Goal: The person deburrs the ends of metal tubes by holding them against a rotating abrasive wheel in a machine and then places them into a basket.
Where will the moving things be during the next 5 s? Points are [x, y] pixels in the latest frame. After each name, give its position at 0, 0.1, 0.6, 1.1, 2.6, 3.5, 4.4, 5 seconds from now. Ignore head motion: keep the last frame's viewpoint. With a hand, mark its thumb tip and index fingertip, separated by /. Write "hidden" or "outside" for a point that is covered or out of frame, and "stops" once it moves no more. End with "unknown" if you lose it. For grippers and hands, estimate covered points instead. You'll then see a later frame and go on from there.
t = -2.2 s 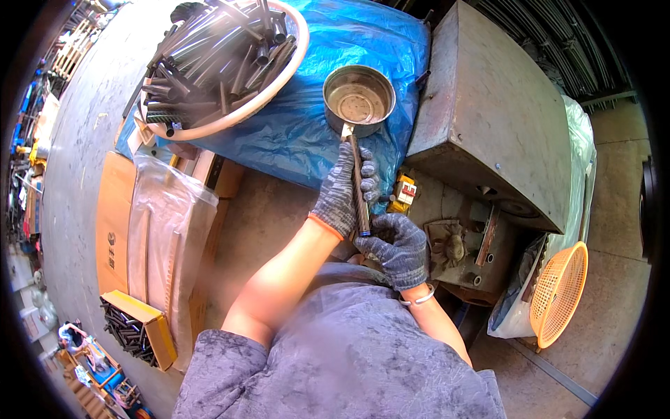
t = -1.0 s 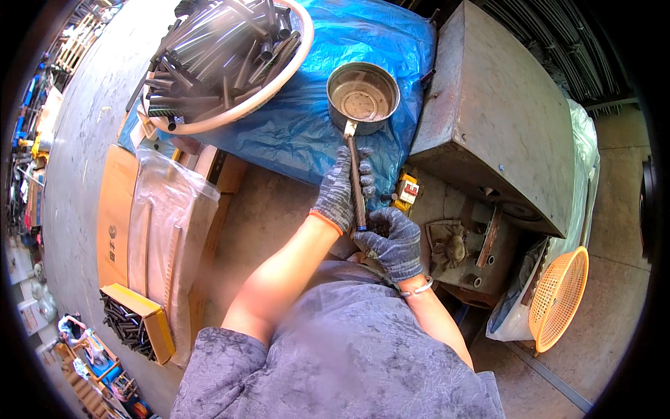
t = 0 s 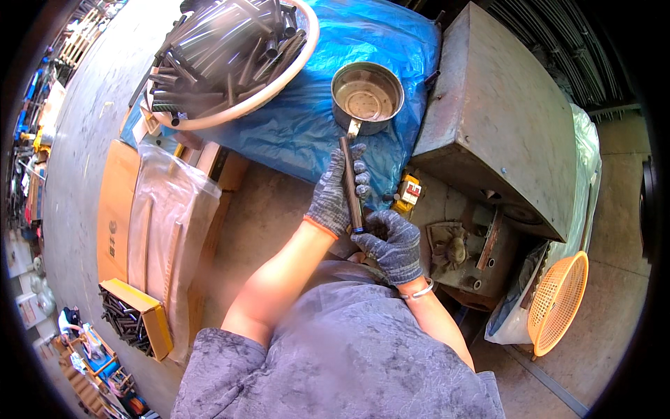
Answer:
dark metal tube: [351, 183] [351, 184] [352, 184] [376, 171] [476, 149] [488, 158] [551, 331] hidden
small black plug: [358, 230] [357, 231] [356, 232] [370, 220] [457, 195] hidden hidden [375, 237]
left hand: [338, 149]/[360, 149] [338, 150]/[360, 148] [339, 152]/[358, 153] [373, 153]/[387, 152] [470, 157]/[477, 155] [478, 195]/[479, 183] [416, 261]/[425, 247] [365, 246]/[369, 221]
right hand: [361, 237]/[368, 222] [360, 237]/[367, 223] [359, 237]/[367, 224] [367, 222]/[375, 212] [451, 196]/[464, 190] [469, 246]/[469, 233] [549, 334]/[546, 334] [382, 241]/[380, 222]

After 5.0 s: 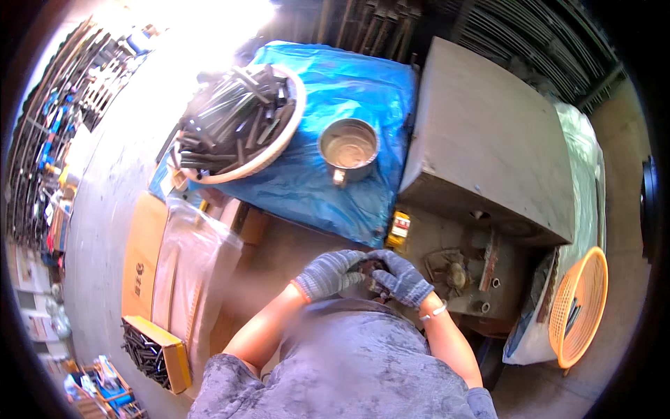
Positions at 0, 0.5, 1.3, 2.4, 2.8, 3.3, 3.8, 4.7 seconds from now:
dark metal tube: hidden hidden [328, 131] [488, 253] [486, 253] [485, 250] [486, 259] [479, 248]
small black plug: [370, 268] [316, 193] [309, 194] stops
left hand: [362, 277]/[365, 256] [258, 195]/[254, 173] [325, 133]/[326, 116] [478, 268]/[474, 258] [490, 265]/[473, 252] [489, 266]/[481, 261] [490, 268]/[481, 260] [490, 261]/[483, 239]
right hand: [378, 272]/[375, 256] [323, 217]/[323, 193] [393, 283]/[399, 267] [483, 279]/[491, 275] [476, 284]/[486, 271] [478, 279]/[490, 271] [475, 279]/[483, 272] [477, 261]/[475, 262]

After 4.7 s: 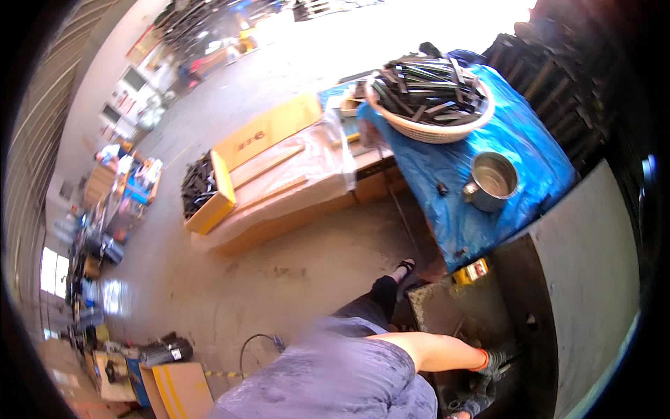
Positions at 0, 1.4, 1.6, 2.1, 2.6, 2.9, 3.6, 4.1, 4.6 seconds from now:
left hand: [495, 386]/[511, 366] [493, 389]/[494, 374] [491, 384]/[495, 368] stops
right hand: [492, 372]/[490, 371] [473, 381]/[471, 385] [479, 379]/[476, 383] [471, 377]/[473, 382] [474, 379]/[473, 383] [477, 379]/[476, 382] [478, 381]/[481, 381] [473, 381]/[474, 386] [481, 376]/[498, 384]

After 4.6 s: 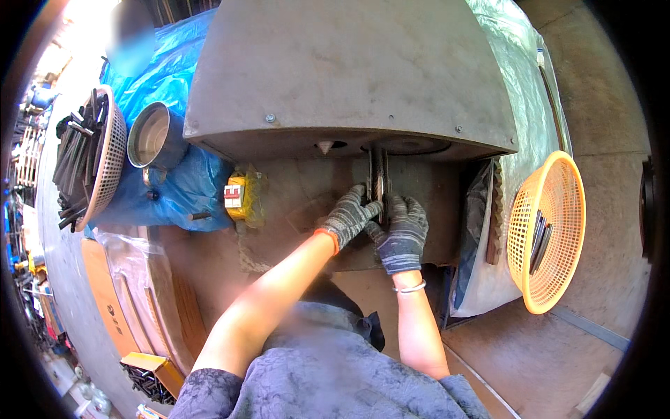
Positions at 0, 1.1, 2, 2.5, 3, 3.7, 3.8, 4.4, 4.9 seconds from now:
dark metal tube: [379, 183] [333, 183] [406, 183] [402, 178] [403, 179] [275, 210] [214, 186] [155, 131] [285, 110]
left hand: [379, 202]/[372, 191] [335, 179]/[343, 182] [408, 187]/[414, 189] [406, 178]/[410, 181] [408, 179]/[406, 184] [264, 216]/[260, 186] [213, 203]/[188, 171] [176, 250]/[157, 233] [234, 247]/[223, 220]
right hand: [370, 222]/[393, 201] [326, 219]/[339, 201] [400, 208]/[405, 193] [398, 198]/[402, 185] [411, 201]/[395, 210] [293, 222]/[289, 195] [229, 195]/[216, 172] [156, 125]/[150, 114] [330, 140]/[343, 130]

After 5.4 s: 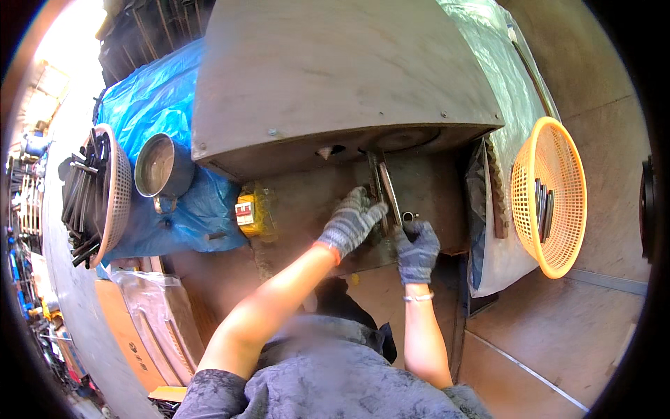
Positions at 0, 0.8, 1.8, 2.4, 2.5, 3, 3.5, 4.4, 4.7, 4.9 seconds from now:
dark metal tube: [390, 194] [375, 181] stops
left hand: [381, 209]/[368, 193] [387, 200]/[380, 187] [388, 200]/[374, 188] [387, 201]/[374, 187] [386, 201]/[374, 187] [384, 201]/[373, 188] [386, 199]/[374, 188] [386, 199]/[378, 189] stops
right hand: [394, 229]/[403, 229] [383, 221]/[392, 211] [378, 222]/[387, 217] [381, 225]/[385, 215] [382, 225]/[386, 214] [380, 224]/[386, 216] stops

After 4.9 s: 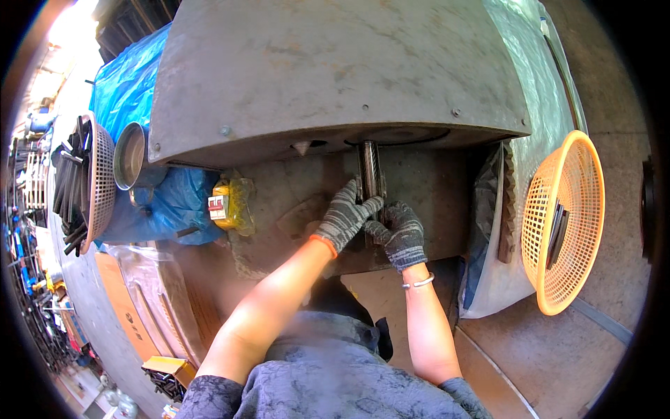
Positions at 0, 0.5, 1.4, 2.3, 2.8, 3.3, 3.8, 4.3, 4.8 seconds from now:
left hand: [381, 200]/[375, 185] [379, 200]/[371, 183] [379, 202]/[373, 184] [383, 207]/[374, 185] [385, 205]/[371, 183] [383, 206]/[372, 185] [384, 207]/[371, 183] [385, 204]/[370, 182] [370, 202]/[355, 181]
right hand: [367, 225]/[379, 215] [367, 226]/[379, 216] [369, 226]/[377, 217] [369, 225]/[377, 214] [371, 226]/[380, 215] [367, 226]/[377, 217] [371, 225]/[379, 215] [366, 227]/[380, 215] [367, 220]/[388, 198]

